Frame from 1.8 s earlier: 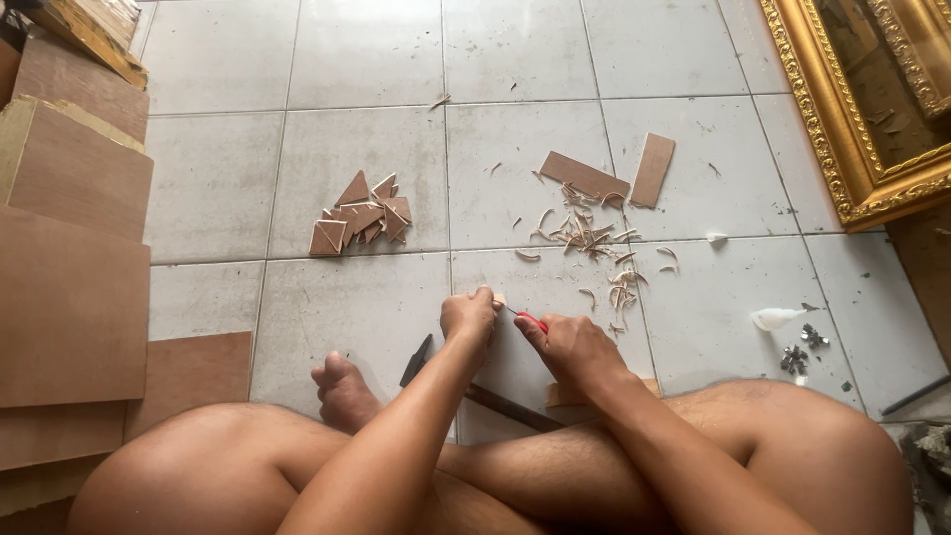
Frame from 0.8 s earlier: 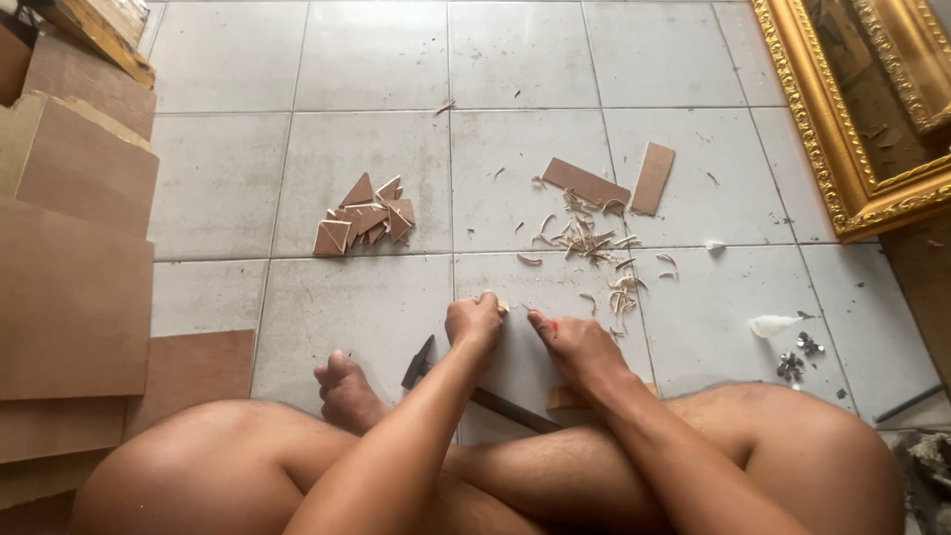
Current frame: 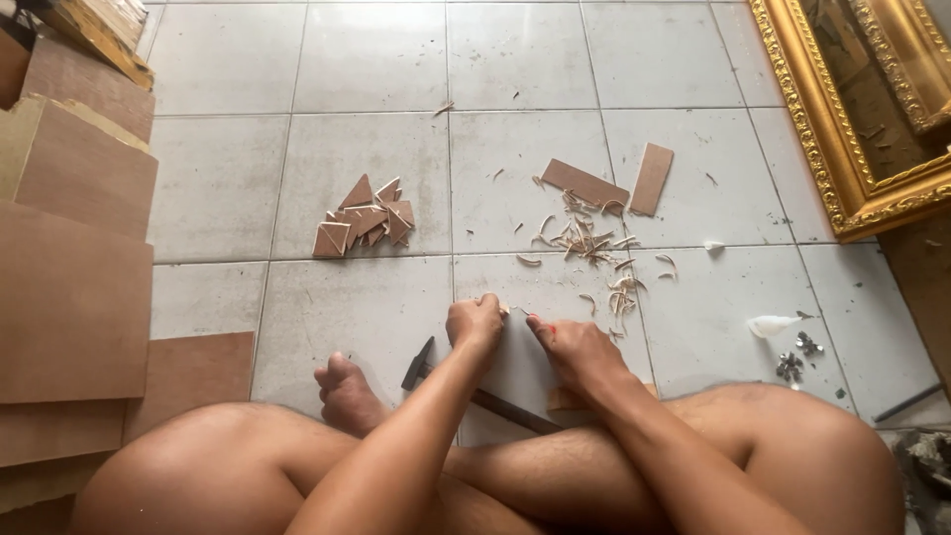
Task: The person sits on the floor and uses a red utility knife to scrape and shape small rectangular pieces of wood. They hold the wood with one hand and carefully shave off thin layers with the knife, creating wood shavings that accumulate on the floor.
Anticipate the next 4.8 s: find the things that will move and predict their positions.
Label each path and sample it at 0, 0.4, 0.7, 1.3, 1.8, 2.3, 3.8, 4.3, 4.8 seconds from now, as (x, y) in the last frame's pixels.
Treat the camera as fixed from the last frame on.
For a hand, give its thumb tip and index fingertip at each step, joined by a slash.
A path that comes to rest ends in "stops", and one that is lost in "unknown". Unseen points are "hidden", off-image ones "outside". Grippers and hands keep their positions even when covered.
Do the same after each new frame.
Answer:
red utility knife: (535, 320) (526, 322) (523, 320) (538, 310) (556, 267) (603, 261) (538, 315) (536, 312) (532, 307)
small whittled wood piece: (502, 311) (503, 311) (502, 309) (498, 300) (528, 282) (496, 281) (508, 295) stops
left hand: (494, 304)/(504, 315) (492, 303)/(503, 315) (492, 303)/(503, 314) (492, 300)/(504, 314) (528, 272)/(531, 294) (489, 270)/(498, 280) (498, 294)/(506, 307) stops
right hand: (526, 314)/(551, 356) (522, 306)/(544, 349) (520, 309)/(539, 355) (530, 296)/(541, 341) (529, 285)/(540, 295) (584, 249)/(579, 243) (530, 306)/(555, 344) (527, 303)/(553, 341) (523, 298)/(548, 334)

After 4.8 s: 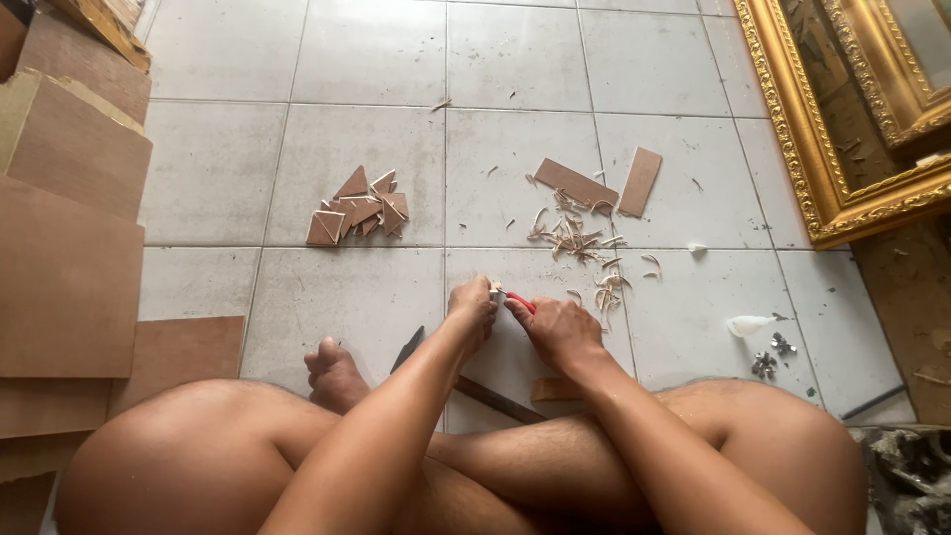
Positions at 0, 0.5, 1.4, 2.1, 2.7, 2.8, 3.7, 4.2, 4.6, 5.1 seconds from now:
red utility knife: (520, 302) (515, 292) (544, 230) (537, 253) (552, 226) (559, 223) (646, 168) (665, 138) (665, 132) (627, 183)
small whittled wood piece: (495, 288) (495, 288) (511, 259) (502, 271) (379, 172) stops
brown plywood strip: (575, 184) (575, 184) (575, 184) (575, 184) (575, 184) (575, 184) (615, 169) (639, 130) (638, 126) (594, 178)
pile of wood shavings: (576, 238) (576, 238) (576, 238) (576, 238) (576, 238) (576, 238) (576, 238) (576, 238) (604, 247) (604, 254)
left hand: (487, 288)/(495, 298) (486, 289)/(493, 299) (509, 250)/(513, 262) (493, 252)/(500, 266) (459, 255)/(488, 269) (463, 256)/(490, 269) (536, 202)/(482, 177) (583, 177)/(562, 136) (608, 205)/(584, 173) (600, 267)/(568, 222)
right hand: (512, 293)/(535, 328) (507, 281)/(533, 312) (519, 228)/(511, 247) (506, 262)/(513, 275) (524, 231)/(524, 237) (532, 229)/(530, 234) (613, 190)/(630, 185) (630, 139)/(645, 157) (632, 132)/(643, 144) (588, 201)/(601, 202)

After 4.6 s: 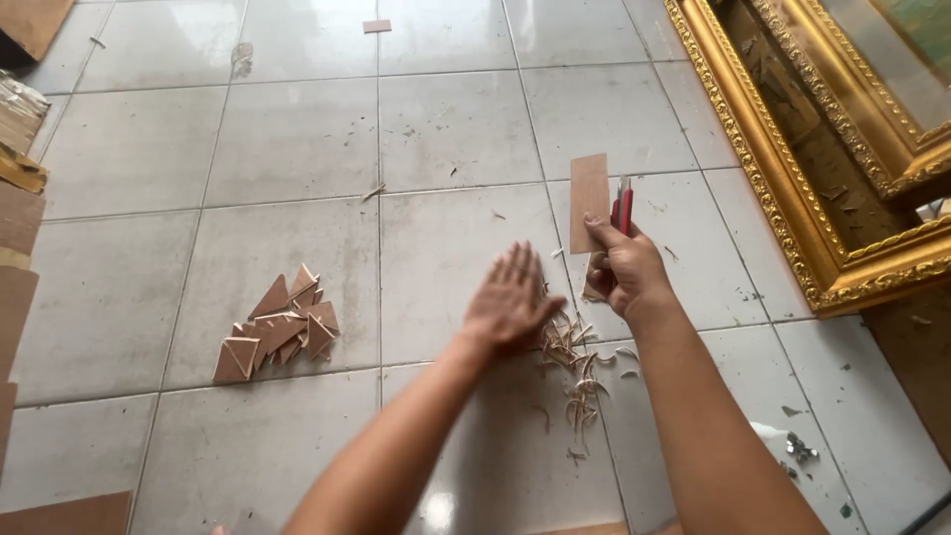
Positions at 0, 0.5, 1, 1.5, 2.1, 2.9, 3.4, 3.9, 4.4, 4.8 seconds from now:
red utility knife: (623, 208) (583, 277) (509, 324) (469, 383) (452, 367) (467, 396) (481, 393) (478, 371) (526, 341) (472, 380)
brown plywood strip: (590, 204) (541, 279) (435, 430) (421, 398) (426, 381) (433, 389) (428, 438) (431, 422) (422, 390) (424, 401)
pile of wood shavings: (569, 346) (564, 370) stops
left hand: (567, 297)/(539, 254) (561, 386)/(520, 327) (412, 433)/(404, 389) (418, 402)/(419, 394) (429, 394)/(420, 390) (423, 396)/(414, 395) (406, 412)/(425, 400) (426, 407)/(427, 396) (412, 379)/(416, 342) (417, 419)/(406, 381)
right hand: (583, 213)/(601, 220) (539, 304)/(557, 297) (486, 343)/(496, 335) (459, 406)/(469, 403) (457, 387)/(471, 381) (478, 420)/(489, 412) (455, 437)/(466, 385) (450, 403)/(464, 397) (497, 357)/(521, 335) (460, 406)/(466, 393)

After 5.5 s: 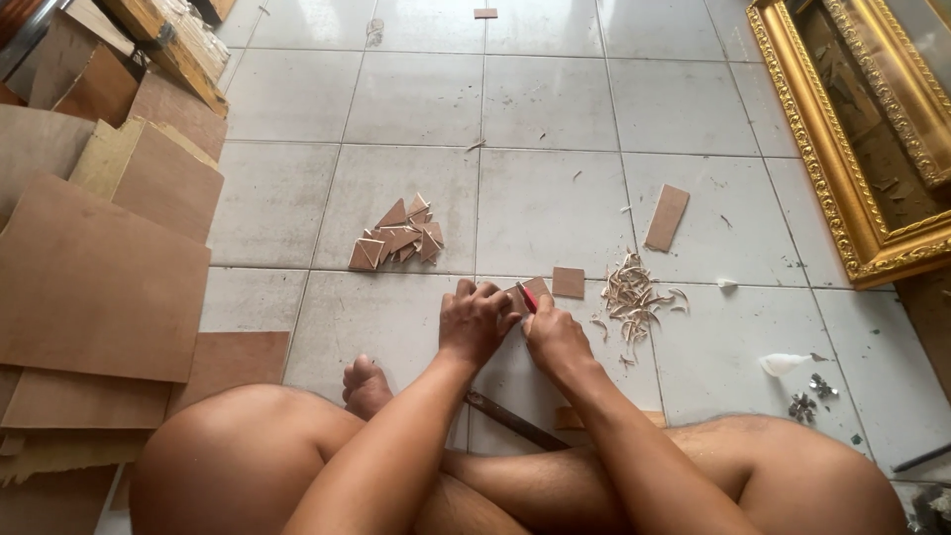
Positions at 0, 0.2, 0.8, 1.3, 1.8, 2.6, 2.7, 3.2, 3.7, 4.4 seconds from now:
red utility knife: (529, 300) (527, 299) (543, 331) (560, 291) (582, 275) (563, 293) (555, 294) (532, 297) stops
brown plywood strip: (516, 299) (516, 298) (524, 302) (521, 316) (537, 291) (530, 310) (529, 307) (523, 306) stops
left hand: (511, 315)/(505, 309) (515, 313)/(504, 310) (513, 313)/(503, 309) (515, 303)/(518, 297) (532, 287)/(530, 287) (514, 324)/(520, 312) (506, 319)/(515, 313) (503, 314)/(511, 312) (508, 314)/(511, 309) (511, 312)/(511, 308)
right hand: (532, 317)/(542, 311) (535, 317)/(542, 310) (551, 354)/(557, 347) (537, 324)/(543, 297) (552, 289)/(558, 288) (543, 304)/(549, 307) (545, 302)/(547, 307) (535, 313)/(544, 311) (530, 308)/(535, 305) (528, 310)/(533, 305)

